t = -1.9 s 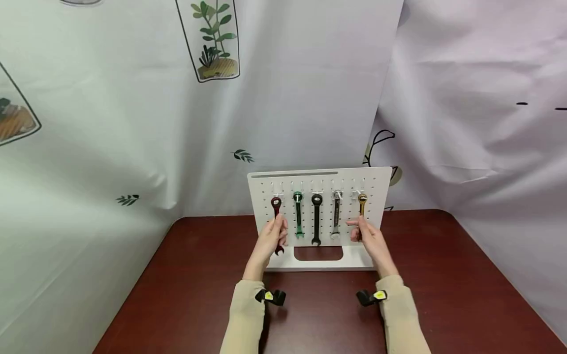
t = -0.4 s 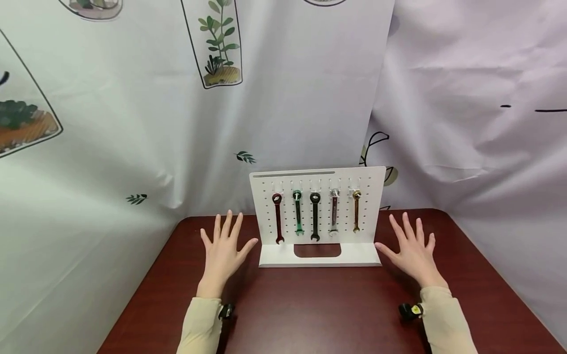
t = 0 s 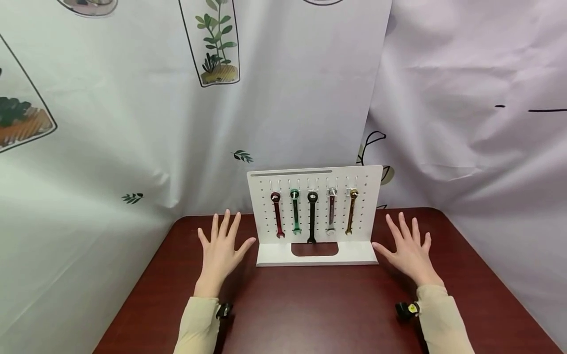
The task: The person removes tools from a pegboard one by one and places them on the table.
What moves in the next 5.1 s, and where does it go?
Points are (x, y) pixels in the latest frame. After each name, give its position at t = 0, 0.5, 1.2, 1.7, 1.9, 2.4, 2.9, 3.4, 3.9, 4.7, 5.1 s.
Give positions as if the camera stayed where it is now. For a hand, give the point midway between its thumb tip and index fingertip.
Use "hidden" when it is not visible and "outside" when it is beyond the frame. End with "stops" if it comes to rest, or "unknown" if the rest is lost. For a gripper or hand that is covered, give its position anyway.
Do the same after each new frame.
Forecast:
red wrench: (278, 215) (278, 215) (278, 215) (278, 215) (278, 215) (279, 216) (278, 219) (278, 221) (278, 223) (267, 223) (245, 222)

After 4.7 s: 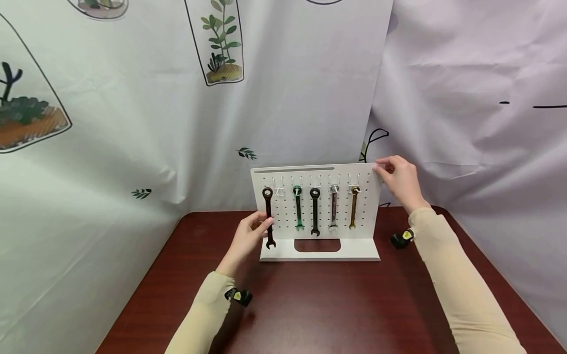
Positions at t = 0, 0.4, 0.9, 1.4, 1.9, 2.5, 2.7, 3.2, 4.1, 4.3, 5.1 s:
red wrench: (269, 218) (249, 217) (241, 227) (246, 245) (247, 261) stops
left hand: (267, 221) (246, 218) (239, 228) (243, 249) (244, 263) (242, 267) (242, 268) (241, 268) (240, 266) (240, 263) (261, 232)

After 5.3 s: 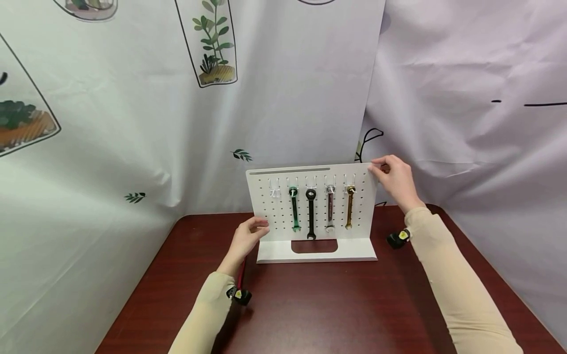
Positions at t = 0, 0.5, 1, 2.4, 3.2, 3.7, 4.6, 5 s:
green wrench: (295, 209) (295, 209) (295, 209) (295, 215) (291, 220) (284, 222) (231, 228) (222, 233)
left hand: (264, 228) (277, 216) (286, 210) (292, 210) (289, 216) (281, 219) (226, 224) (217, 228)

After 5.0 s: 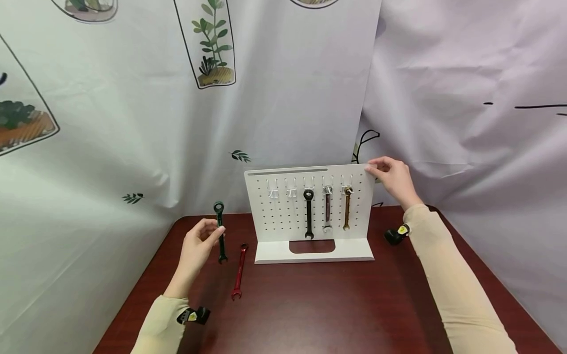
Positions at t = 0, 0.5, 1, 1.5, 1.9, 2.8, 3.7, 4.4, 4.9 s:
green wrench: (221, 233) (223, 243) (228, 254) (228, 261) (229, 264) stops
left hand: (215, 228) (218, 237) (224, 248) (224, 254) (225, 257) stops

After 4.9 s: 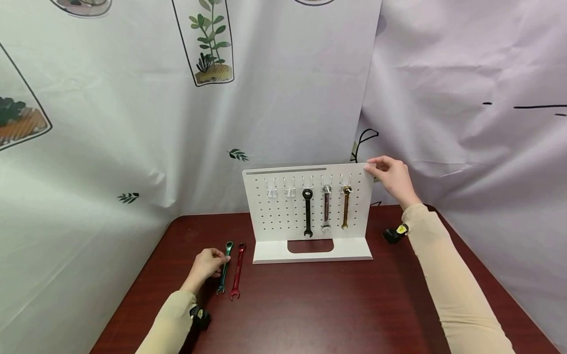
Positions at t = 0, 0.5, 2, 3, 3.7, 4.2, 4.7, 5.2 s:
left hand: (220, 261) (227, 246) (285, 217) (308, 214) (308, 216) (306, 214) stops

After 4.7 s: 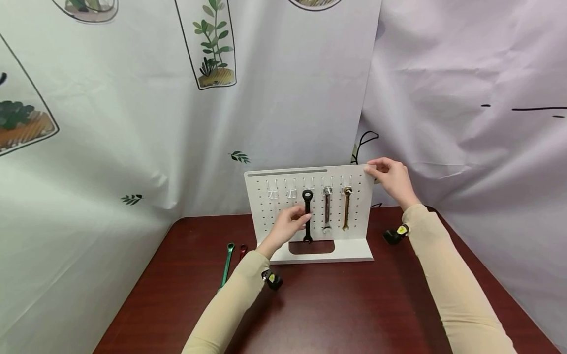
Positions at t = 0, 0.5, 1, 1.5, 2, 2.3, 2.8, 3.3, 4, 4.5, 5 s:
black wrench: (307, 216) (304, 217) (283, 214) (251, 213) (223, 216) (220, 219) (211, 234) (212, 254) (211, 264) (214, 268) (214, 268)
left hand: (308, 215) (304, 216) (283, 213) (249, 211) (222, 214) (217, 216) (209, 228) (208, 246) (207, 257) (209, 264) (210, 265)

